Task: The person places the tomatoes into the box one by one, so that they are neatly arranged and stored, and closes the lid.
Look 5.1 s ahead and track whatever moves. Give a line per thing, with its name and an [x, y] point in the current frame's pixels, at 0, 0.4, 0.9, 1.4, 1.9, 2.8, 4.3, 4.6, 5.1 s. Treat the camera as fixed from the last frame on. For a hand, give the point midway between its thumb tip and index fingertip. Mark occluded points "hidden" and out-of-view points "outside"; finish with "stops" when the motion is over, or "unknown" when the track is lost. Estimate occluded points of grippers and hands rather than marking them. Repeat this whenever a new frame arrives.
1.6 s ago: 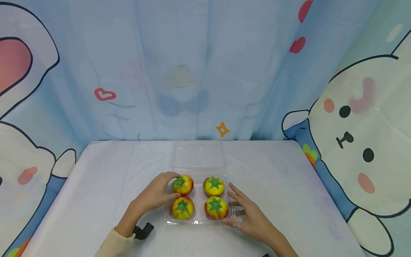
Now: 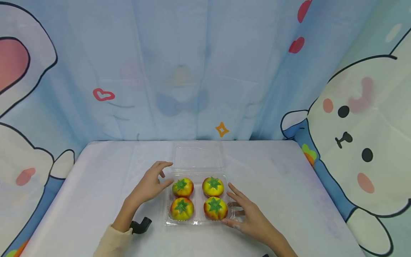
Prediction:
clear plastic box with hinged lid: [198, 186] [198, 186] [198, 186] [198, 185] [198, 185] [198, 185] [199, 197] stops
left hand: [186, 171] [180, 162] [182, 155] [184, 157] [183, 155] [181, 162] [181, 217] [181, 221] [180, 220]

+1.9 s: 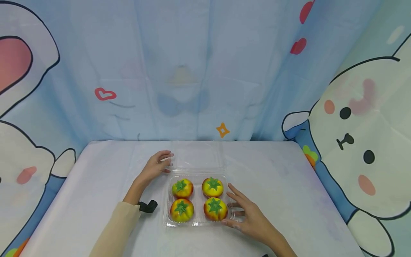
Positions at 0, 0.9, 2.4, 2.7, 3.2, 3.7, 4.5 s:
clear plastic box with hinged lid: [198, 185] [198, 185] [199, 197] stops
left hand: [183, 156] [181, 162] [181, 217] [181, 221] stops
right hand: [233, 203] [233, 203] [234, 204] [234, 203] [240, 204] [245, 217] [247, 223]

